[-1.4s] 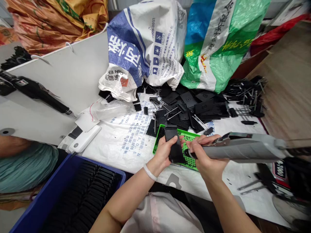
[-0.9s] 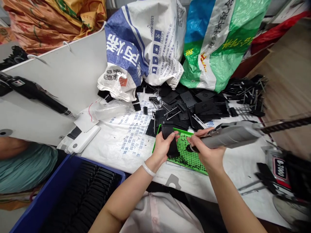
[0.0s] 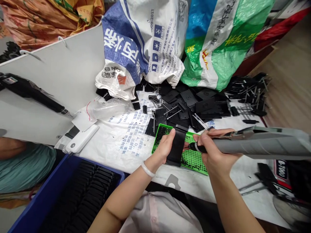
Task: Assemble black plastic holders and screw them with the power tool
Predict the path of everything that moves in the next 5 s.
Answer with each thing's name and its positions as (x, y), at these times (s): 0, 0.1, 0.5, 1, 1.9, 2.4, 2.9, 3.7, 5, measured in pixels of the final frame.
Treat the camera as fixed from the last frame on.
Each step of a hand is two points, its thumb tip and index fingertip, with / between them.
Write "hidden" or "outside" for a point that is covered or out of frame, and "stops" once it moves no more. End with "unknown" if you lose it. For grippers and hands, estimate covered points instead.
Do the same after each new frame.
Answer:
gray electric screwdriver: (253, 144) (245, 141) (217, 138) (250, 147) (251, 157) hidden hidden (235, 161) hidden
black plastic holder: (177, 146) (174, 144) (169, 139) (179, 144) (178, 144) (178, 144) (177, 144) (177, 144) (159, 170)
left hand: (176, 128)/(187, 139) (173, 127)/(184, 136) (162, 125)/(175, 130) (169, 129)/(184, 135) (168, 129)/(188, 137) (168, 130)/(187, 136) (169, 130)/(185, 134) (168, 131)/(185, 137) (164, 172)/(175, 164)
right hand: (199, 134)/(211, 135) (196, 133)/(205, 134) (189, 134)/(196, 135) (189, 142)/(200, 141) (195, 144)/(209, 145) unknown

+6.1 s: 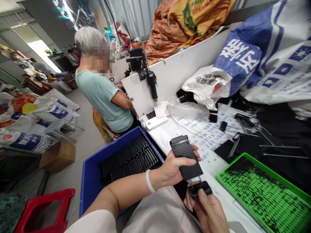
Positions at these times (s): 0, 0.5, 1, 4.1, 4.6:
black plastic holder: (189, 165) (205, 174) (206, 162) hidden hidden
black ribbed holder base: hidden hidden hidden (232, 114) (209, 130)
left hand: (195, 159)/(195, 147) (220, 181)/(222, 168) (216, 162)/(218, 152) (235, 121)/(233, 107) (219, 125)/(212, 124)
right hand: (201, 189)/(191, 190) (209, 194)/(202, 209) (225, 203)/(208, 201) (233, 186)/(226, 190) (250, 124)/(247, 127)

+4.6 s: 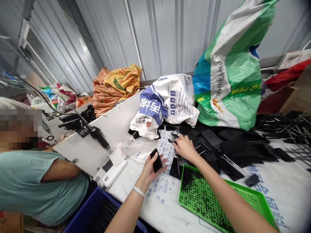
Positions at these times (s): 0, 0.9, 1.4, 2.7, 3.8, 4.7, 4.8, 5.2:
black ribbed holder base: (156, 161) (203, 188) (180, 164) (232, 228) (227, 220) (179, 182) (190, 188) (206, 203)
black clamp jaw with metal rods: (174, 137) (232, 205) (253, 189) (236, 201) (229, 197) (186, 195) (199, 205) (213, 227)
black clamp jaw with metal rods: (250, 179) (250, 179) (250, 179) (250, 179) (250, 179) (252, 180) (251, 179) (277, 190)
left hand: (159, 154)/(157, 154) (207, 181)/(203, 174) (183, 165)/(183, 160) (224, 196)/(235, 208) (227, 199)/(226, 196) (175, 163)/(179, 164) (188, 173)/(192, 171) (205, 187)/(208, 190)
right hand: (173, 145)/(174, 147) (234, 207)/(227, 199) (257, 193)/(248, 178) (236, 197)/(223, 188) (227, 199)/(221, 190) (245, 181)/(238, 174) (256, 184)/(246, 173) (275, 192)/(262, 195)

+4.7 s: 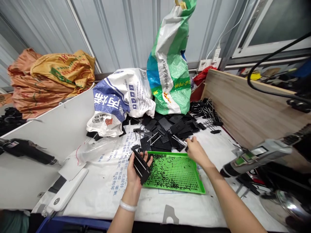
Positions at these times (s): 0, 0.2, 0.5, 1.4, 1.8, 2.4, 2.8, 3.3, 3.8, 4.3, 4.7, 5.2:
black ribbed holder base: (141, 168) (149, 169) (161, 175) (175, 190) (176, 191) (176, 193) (177, 194) (177, 195) (176, 193) (176, 193) (174, 190) (163, 172)
black clamp jaw with metal rods: (144, 177) (154, 179) (164, 191) (176, 212) (177, 213) (177, 215) (177, 218) (177, 220) (179, 218) (179, 217) (177, 213) (169, 189)
black clamp jaw with metal rods: (187, 147) (187, 147) (195, 149) (174, 167) (175, 169) (175, 171) (176, 171) (177, 172) (174, 170) (173, 170) (170, 166) (157, 155)
left hand: (137, 152)/(140, 152) (147, 158)/(150, 155) (159, 163)/(162, 164) (172, 171)/(176, 173) (176, 172)/(178, 174) (179, 176)/(178, 174) (180, 178)/(178, 173) (181, 180)/(179, 175) (176, 176)/(175, 173) (174, 175)/(174, 171) (170, 173)/(172, 173) (162, 163)/(162, 159)
right hand: (184, 149)/(180, 146) (190, 149)/(185, 144) (194, 150)/(190, 155) (174, 167)/(169, 167) (177, 168)/(170, 167) (178, 171)/(172, 167) (179, 172)/(171, 168) (180, 172)/(173, 169) (174, 173)/(172, 172) (171, 171)/(172, 162) (175, 159)/(169, 156) (174, 146)/(178, 145)

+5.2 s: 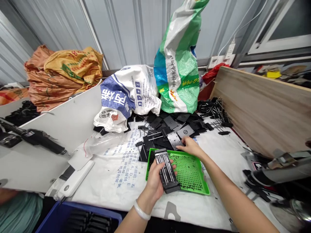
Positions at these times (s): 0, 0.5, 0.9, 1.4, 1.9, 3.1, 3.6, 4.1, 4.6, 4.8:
black ribbed holder base: (166, 170) (161, 168) (163, 171) (167, 175) (168, 173) (167, 173) (168, 173) (169, 174) (174, 178) (174, 177)
black clamp jaw with metal rods: (172, 186) (167, 184) (169, 188) (172, 193) hidden (174, 192) (174, 192) (174, 193) (177, 197) (175, 194)
black clamp jaw with metal rods: (161, 153) (156, 152) (159, 154) (163, 156) (163, 155) (160, 154) (161, 155) (164, 156) (172, 160) (175, 160)
black plastic cover plate: (175, 140) (168, 170) (177, 171) (174, 172) (169, 172) (168, 173) (168, 173) (169, 175) (174, 178) (174, 178)
left hand: (166, 161)/(165, 157) (168, 162)/(162, 155) (169, 168)/(164, 157) (156, 159)/(167, 156) (158, 162)/(168, 158) (163, 162)/(167, 159) (164, 164)/(169, 159) (167, 165)/(171, 160) (176, 172)/(176, 164) (173, 170)/(177, 168)
right hand: (178, 145)/(183, 144) (180, 181)/(174, 169) (178, 178)/(178, 161) (174, 178)/(176, 164) (166, 176)/(172, 163) (174, 173)/(171, 173) (173, 174)/(171, 175) (173, 175)/(175, 179) (176, 168)/(173, 172) (179, 169)/(174, 169)

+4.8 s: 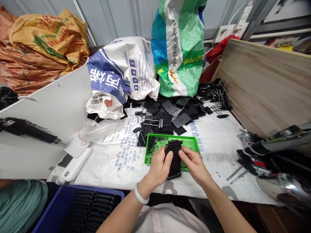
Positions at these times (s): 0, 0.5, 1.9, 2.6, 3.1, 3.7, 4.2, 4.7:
gray electric screwdriver: (283, 142) (283, 142) (283, 142) (283, 142) (283, 142) (283, 142) (283, 142) (300, 136)
black ribbed holder base: (173, 160) (178, 170) (177, 165) (175, 152) (172, 148) (168, 168) (158, 158) (174, 180)
black clamp jaw with metal rods: (174, 175) (176, 189) (177, 186) (177, 171) (183, 170) (191, 169) (162, 177) (177, 203)
black clamp jaw with metal rods: (175, 144) (181, 150) (178, 145) (173, 135) (177, 141) (164, 139) (154, 138) (172, 157)
black plastic cover plate: (173, 161) (178, 170) (177, 166) (175, 151) (171, 146) (170, 167) (158, 159) (175, 181)
left hand: (173, 153)/(176, 151) (180, 157)/(179, 166) (180, 153)/(172, 162) (177, 158)/(166, 165) (175, 150)/(178, 150) (166, 176)/(171, 169) (165, 156)/(164, 147) (177, 175)/(182, 168)
right hand: (178, 152)/(173, 152) (183, 155)/(180, 160) (181, 150)/(180, 150) (179, 153)/(176, 152) (178, 156)/(176, 152) (196, 163)/(187, 165) (182, 178)/(180, 173) (258, 140)/(272, 131)

